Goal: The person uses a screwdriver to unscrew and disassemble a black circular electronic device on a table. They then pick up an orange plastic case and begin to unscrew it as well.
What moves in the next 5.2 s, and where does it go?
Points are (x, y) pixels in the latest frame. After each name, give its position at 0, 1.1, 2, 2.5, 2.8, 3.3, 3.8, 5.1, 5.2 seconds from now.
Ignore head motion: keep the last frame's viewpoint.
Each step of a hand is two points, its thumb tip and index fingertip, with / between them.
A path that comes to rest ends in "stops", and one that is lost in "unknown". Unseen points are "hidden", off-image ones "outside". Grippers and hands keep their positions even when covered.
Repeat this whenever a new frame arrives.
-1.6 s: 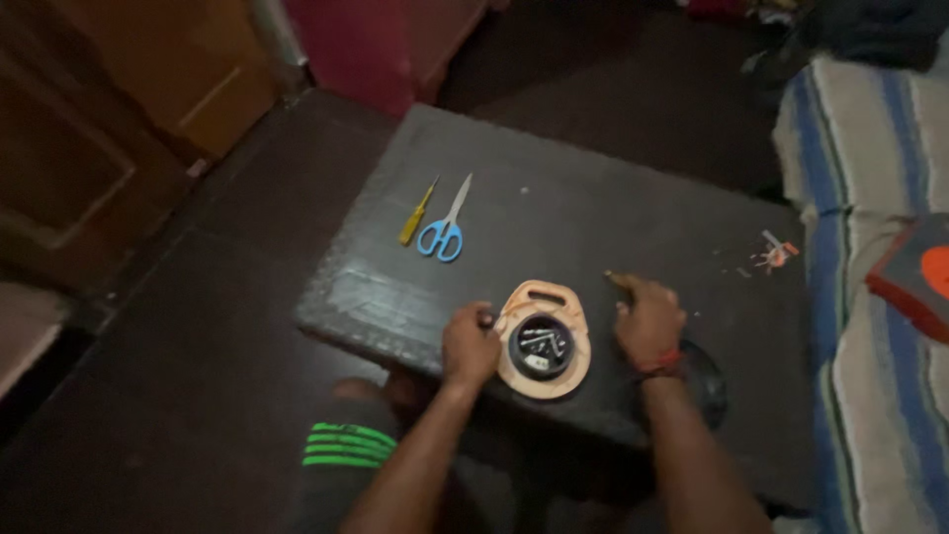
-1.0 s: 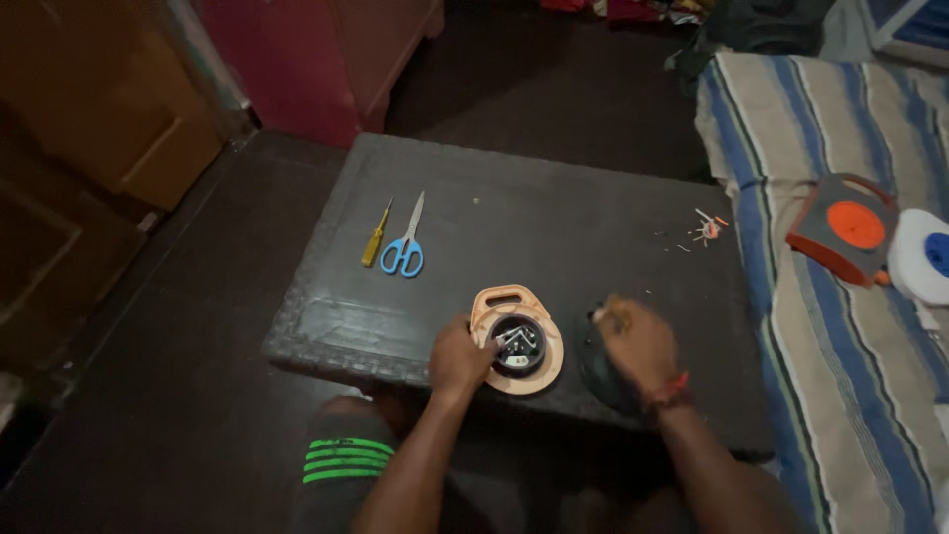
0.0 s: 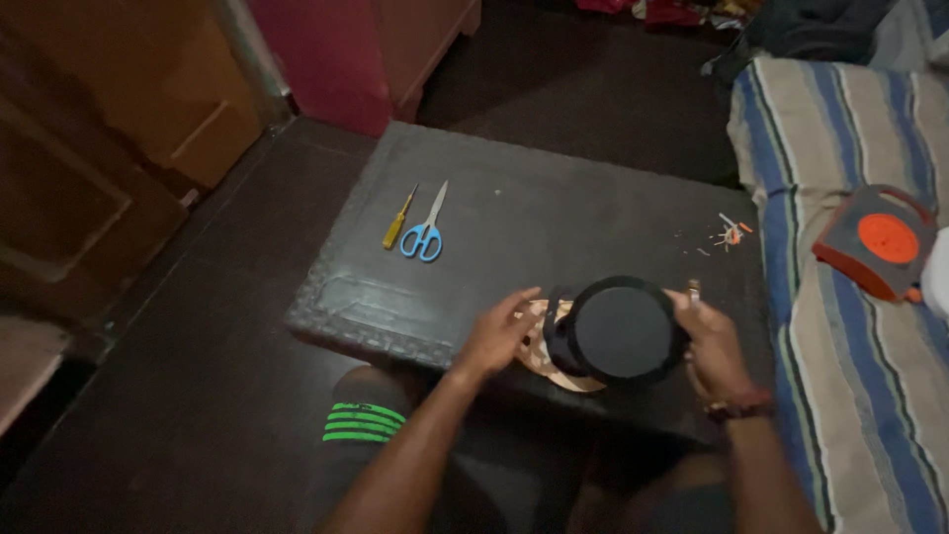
black round reel cover: (615, 332) (608, 335) (608, 335) (608, 335) (608, 335) (608, 335) (558, 336) (570, 331) (572, 333)
beige extension reel base: (549, 353) (629, 368) (629, 368) (629, 368) (629, 368) (629, 368) (520, 334) stops
amber-handled screwdriver: (694, 298) (706, 422) outside outside outside (657, 333) (605, 294) (615, 309) (613, 310)
left hand: (538, 315)/(535, 296) (712, 398)/(725, 413) outside outside outside (570, 291)/(571, 276) (509, 316)/(500, 314) (517, 338)/(512, 327) (521, 343)/(516, 332)
right hand: (680, 298)/(660, 292) (841, 402)/(864, 385) outside outside outside (654, 357)/(644, 370) (585, 301)/(600, 321) (589, 331)/(616, 339) (583, 330)/(612, 337)

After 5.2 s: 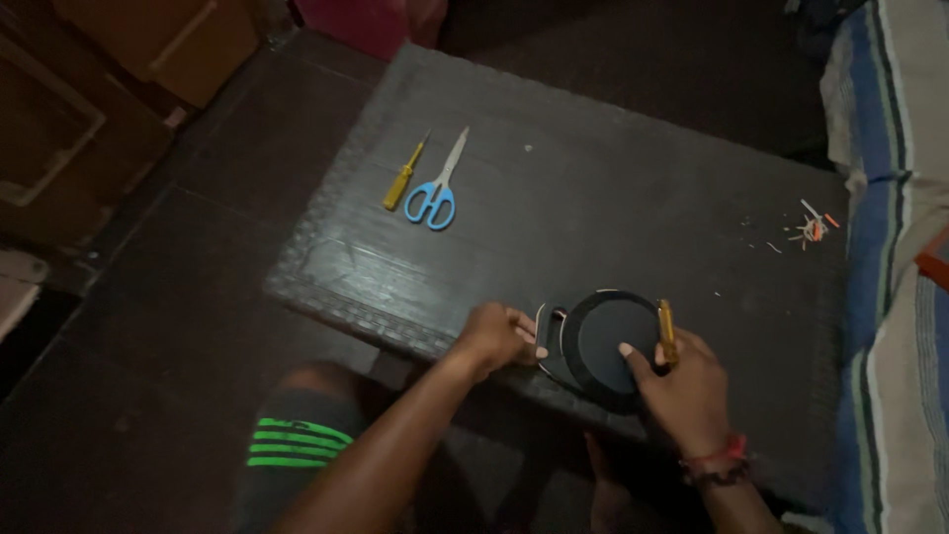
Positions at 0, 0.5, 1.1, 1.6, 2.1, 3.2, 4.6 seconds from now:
beige extension reel base: (541, 335) hidden hidden hidden (564, 333) (565, 319) hidden
amber-handled screwdriver: (667, 332) (657, 328) (710, 323) (689, 320) (632, 326) (625, 329) (704, 324)
left hand: (543, 353)/(538, 336) (552, 350)/(548, 330) (550, 331)/(561, 302) (564, 317)/(572, 294) (557, 308)/(578, 300) (554, 308)/(575, 303) (550, 327)/(554, 307)
right hand: (624, 351)/(661, 365) (601, 361)/(652, 346) (659, 334)/(687, 343) (625, 351)/(683, 319) (589, 398)/(642, 335) (584, 400)/(634, 340) (658, 337)/(673, 356)

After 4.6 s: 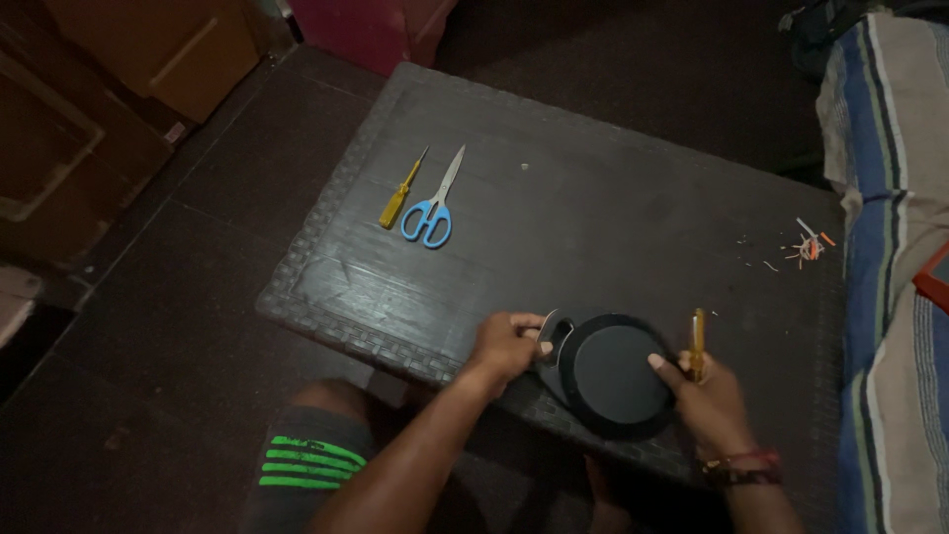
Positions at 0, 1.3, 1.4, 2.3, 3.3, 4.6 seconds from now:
black round reel cover: (612, 375) (600, 343) (604, 343) (600, 348) (600, 350) (609, 348)
amber-handled screwdriver: (698, 344) (692, 378) (692, 378) (692, 378) (692, 378) (713, 343)
left hand: (546, 347)/(549, 326) (538, 328)/(531, 308) (537, 327)/(533, 310) (537, 342)/(539, 318) (539, 345)/(539, 324) (541, 342)/(531, 321)
right hand: (653, 357)/(668, 376) (703, 313)/(711, 308) (711, 313)/(706, 310) (544, 329)/(539, 327) (541, 338)/(537, 337) (701, 353)/(721, 342)

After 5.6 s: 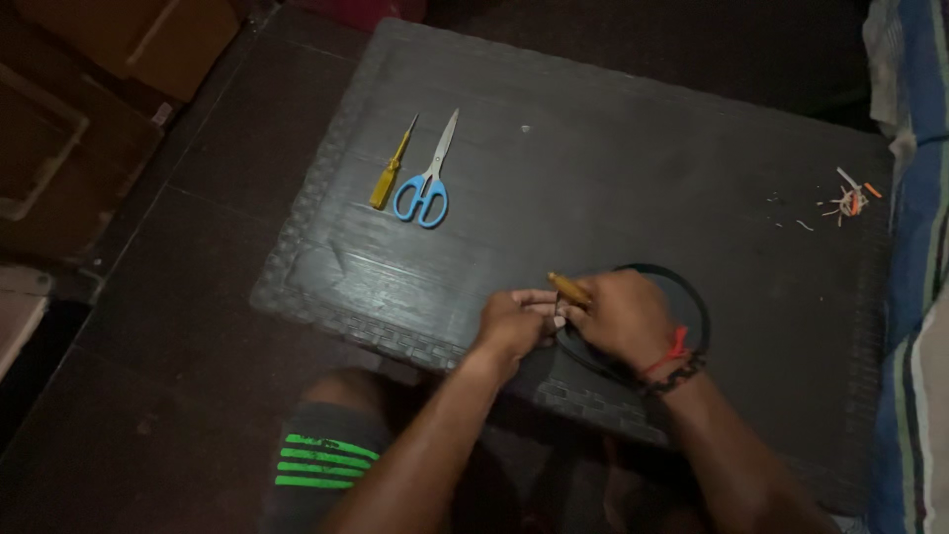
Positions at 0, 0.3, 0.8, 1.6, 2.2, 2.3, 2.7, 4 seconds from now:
amber-handled screwdriver: (571, 291) (570, 288) (634, 251) (613, 272) (602, 274) (605, 271) (606, 269) (599, 273)
right hand: (563, 310)/(567, 290) (565, 306)/(572, 296) (624, 249)/(602, 274) (597, 273)/(596, 231) (592, 272)/(601, 225) (593, 271)/(607, 224) (589, 272)/(609, 225) (580, 276)/(592, 233)

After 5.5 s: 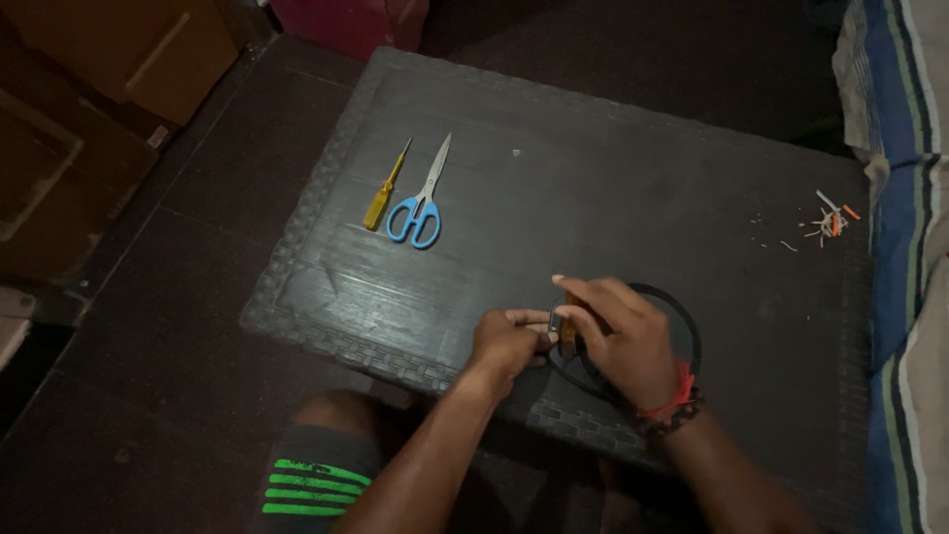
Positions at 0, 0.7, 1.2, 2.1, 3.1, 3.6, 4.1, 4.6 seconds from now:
amber-handled screwdriver: (571, 311) (592, 298) (581, 302) (575, 305) (588, 300) (571, 305) (574, 304) (566, 308)
right hand: (558, 308)/(557, 276) (605, 286)/(589, 248) (592, 292)/(574, 257) (573, 301)/(572, 266) (559, 301)/(583, 275) (571, 299)/(576, 265) (562, 308)/(561, 262) (561, 308)/(550, 270)

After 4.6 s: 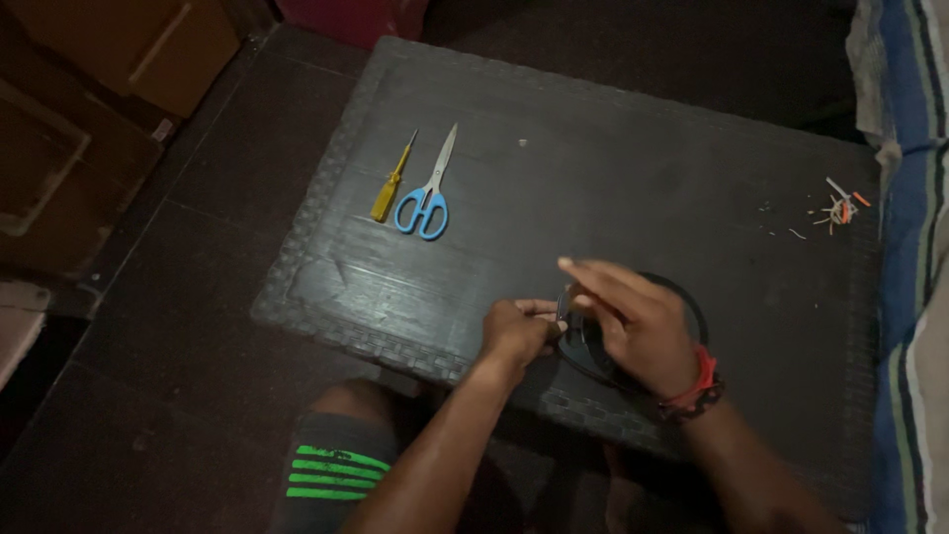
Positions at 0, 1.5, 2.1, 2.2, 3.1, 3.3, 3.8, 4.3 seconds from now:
black round reel cover: (630, 332) (622, 331) (629, 343) (631, 342) (655, 368) (673, 347) (689, 325) (666, 315)
amber-handled screwdriver: (575, 297) (603, 293) (572, 294) (573, 293) hidden hidden hidden hidden
left hand: (559, 324)/(560, 313) (555, 326)/(557, 312) (555, 324)/(560, 311) (555, 325)/(559, 311) (621, 337)/(599, 319) (638, 344)/(630, 329) (665, 350)/(646, 305) (635, 319)/(626, 289)
right hand: (570, 296)/(559, 259) (567, 285)/(592, 273) (566, 287)/(566, 275) (564, 290)/(566, 272) (745, 385)/(739, 383) (722, 343)/(739, 331) (695, 316)/(744, 272) (697, 291)/(713, 267)

